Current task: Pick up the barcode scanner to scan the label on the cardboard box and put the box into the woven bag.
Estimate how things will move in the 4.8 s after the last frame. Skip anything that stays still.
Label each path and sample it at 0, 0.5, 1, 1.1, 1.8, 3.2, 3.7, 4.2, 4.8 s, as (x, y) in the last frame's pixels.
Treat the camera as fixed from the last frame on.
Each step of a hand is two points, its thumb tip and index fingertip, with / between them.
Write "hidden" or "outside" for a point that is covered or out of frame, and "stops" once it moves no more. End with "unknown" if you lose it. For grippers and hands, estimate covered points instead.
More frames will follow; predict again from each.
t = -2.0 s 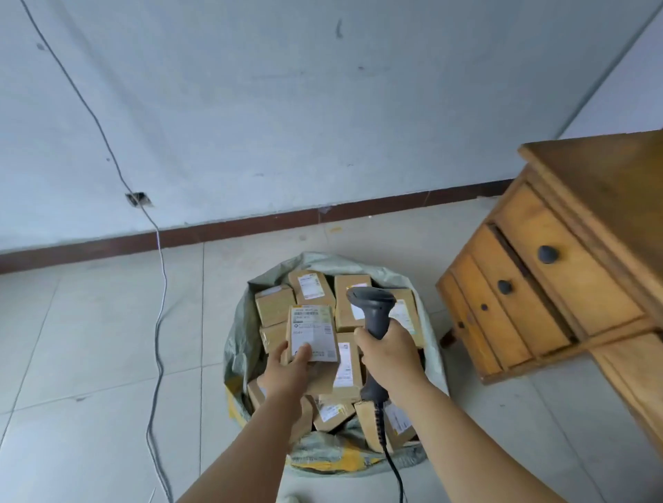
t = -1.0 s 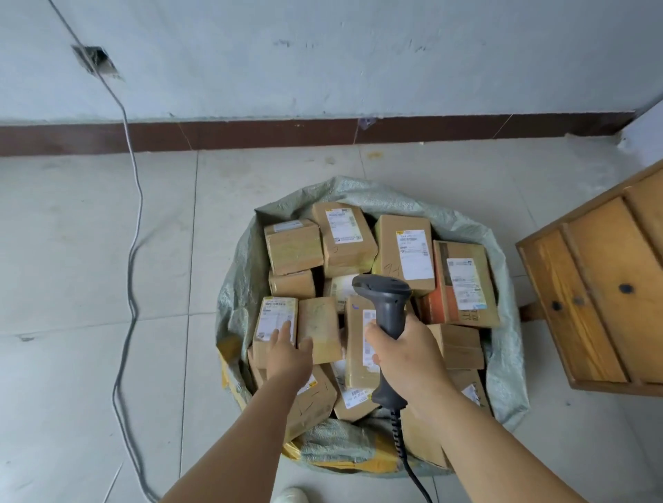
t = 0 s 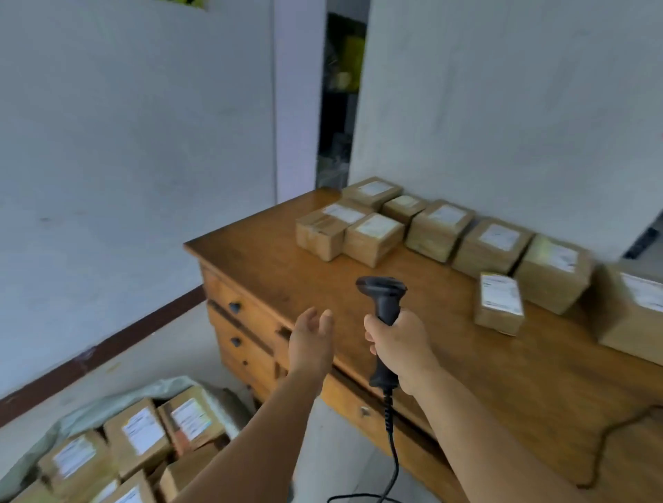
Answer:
black handheld barcode scanner: (385, 327) (575, 308) (558, 272) (550, 269) (536, 267) (442, 326) (208, 394) (99, 458) (110, 457)
small narrow cardboard box with white and yellow label: (499, 303) (499, 303) (499, 303) (503, 301) (502, 306) (395, 311) (188, 393) outside (87, 485)
left hand: (332, 305)/(319, 303) (484, 292)/(458, 282) (495, 288)/(472, 281) (494, 292)/(472, 284) (493, 297)/(474, 292) (377, 314)/(368, 313) (156, 409)/(159, 417) outside (59, 499)/outside
right hand: (374, 317)/(380, 325) (555, 297)/(550, 307) (540, 270)/(541, 272) (535, 268)/(534, 270) (521, 265)/(522, 270) (420, 323)/(437, 331) (193, 395)/(208, 401) (86, 459)/(91, 462) (98, 458)/(104, 461)

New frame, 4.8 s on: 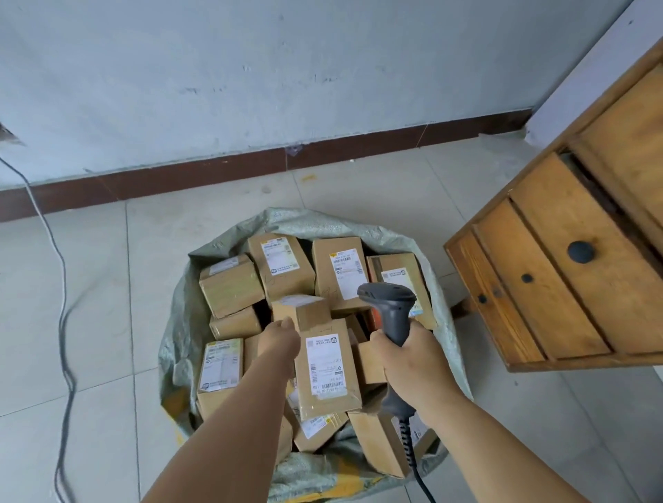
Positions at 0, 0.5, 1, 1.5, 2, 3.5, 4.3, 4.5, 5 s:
black handheld barcode scanner: (395, 342) outside hidden hidden hidden hidden hidden hidden hidden
left hand: (285, 320)/(289, 326) (462, 287)/(477, 307) unknown
right hand: (376, 331)/(383, 342) outside unknown

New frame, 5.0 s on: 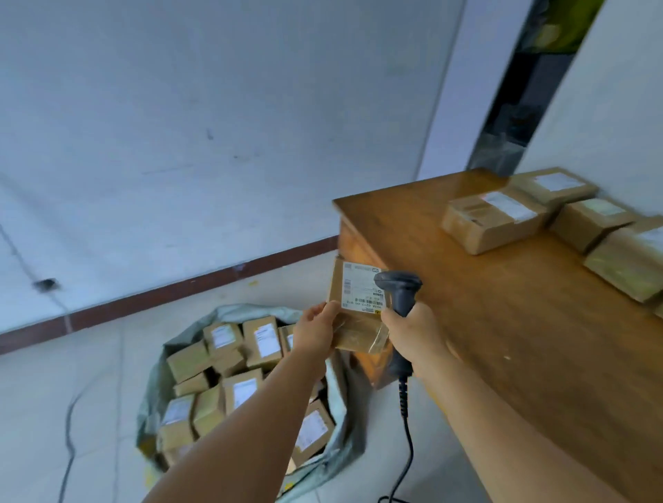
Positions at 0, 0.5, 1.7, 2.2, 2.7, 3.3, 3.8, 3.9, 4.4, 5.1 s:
black handheld barcode scanner: (401, 319) (233, 366) (257, 333) (412, 275) (581, 235) (561, 177) (554, 181) stops
squarish taped cardboard box with pale label: (358, 304) (219, 370) (201, 372) stops
long cardboard box with red-marked label: (494, 219) (494, 219) (494, 219) (494, 219) (494, 219) (491, 218) (505, 236) stops
left hand: (330, 305)/(331, 309) (194, 373)/(198, 374) (231, 329)/(230, 326) (372, 261)/(370, 260) (484, 219)/(465, 214) (483, 202)/(464, 188) (489, 219)/(474, 216) (489, 220)/(477, 219) stops
right hand: (378, 313)/(392, 324) (224, 362)/(228, 367) (250, 331)/(251, 335) (403, 270)/(411, 276) (562, 222)/(563, 227) (543, 173)/(540, 179) (541, 179)/(539, 179) (541, 178)/(541, 179) (537, 176)/(538, 175) (534, 180)/(532, 182)

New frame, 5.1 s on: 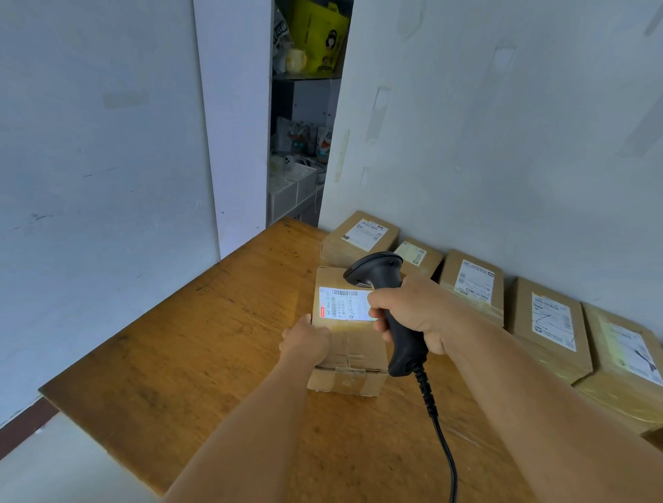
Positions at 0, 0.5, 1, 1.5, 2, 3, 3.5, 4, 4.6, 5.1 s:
black handheld barcode scanner: (395, 309) (399, 306) (391, 357) outside outside outside outside outside outside outside
long cardboard box with red-marked label: (349, 330) (349, 329) (344, 332) (299, 444) outside outside outside stops
left hand: (322, 328)/(310, 319) (323, 323)/(311, 320) (316, 333)/(316, 338) outside/(243, 486) unknown
right hand: (373, 308)/(371, 311) (378, 303)/(376, 306) (377, 348)/(392, 356) outside outside outside outside outside outside outside/(662, 327)

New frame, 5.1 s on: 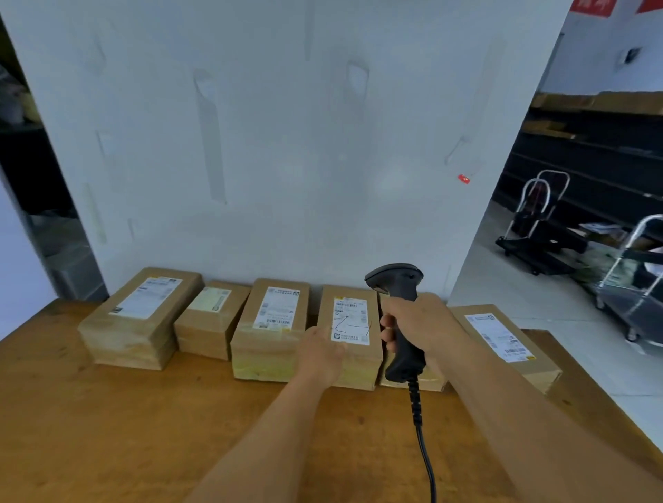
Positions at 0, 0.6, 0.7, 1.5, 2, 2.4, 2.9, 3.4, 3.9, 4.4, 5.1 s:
black handheld barcode scanner: (403, 317) (388, 312) (387, 312) (377, 346) (413, 439) outside hidden hidden outside outside outside
cardboard box with thin pen scribble on label: (349, 335) (349, 335) (349, 335) (347, 332) (351, 406) outside hidden hidden hidden outside outside
left hand: (340, 341)/(336, 338) (338, 343)/(322, 327) (338, 342)/(322, 325) (336, 346)/(322, 331) (335, 427)/(322, 422) outside unknown
right hand: (383, 312)/(381, 313) (371, 311)/(370, 313) (370, 310)/(369, 314) (367, 339)/(373, 343) (396, 429)/(412, 444) outside unknown

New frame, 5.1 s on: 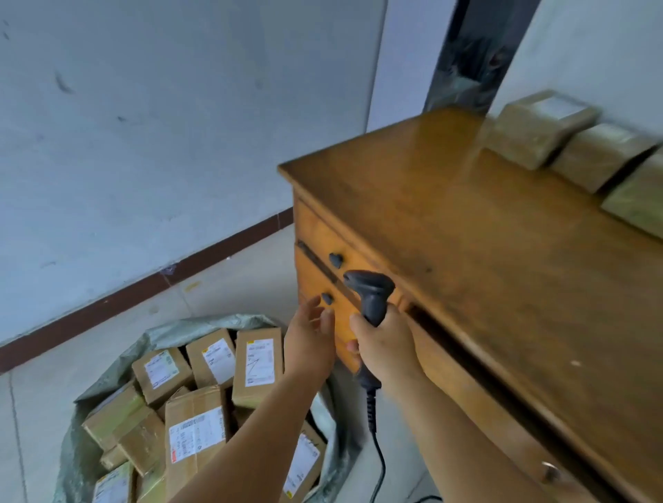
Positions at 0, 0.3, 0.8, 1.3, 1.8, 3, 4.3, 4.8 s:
black handheld barcode scanner: (371, 324) (584, 285) outside outside outside outside (376, 440) (166, 426)
cardboard box with yellow-taped label and bold black mark: outside outside outside outside outside outside (284, 392) (128, 418)
left hand: (325, 305)/(318, 292) (509, 254)/(477, 239) outside outside outside outside (240, 437)/(225, 422) (95, 443)/(82, 451)
right hand: (354, 318)/(360, 322) (567, 279)/(577, 289) outside outside outside outside (332, 428)/(353, 455) (147, 427)/(154, 432)

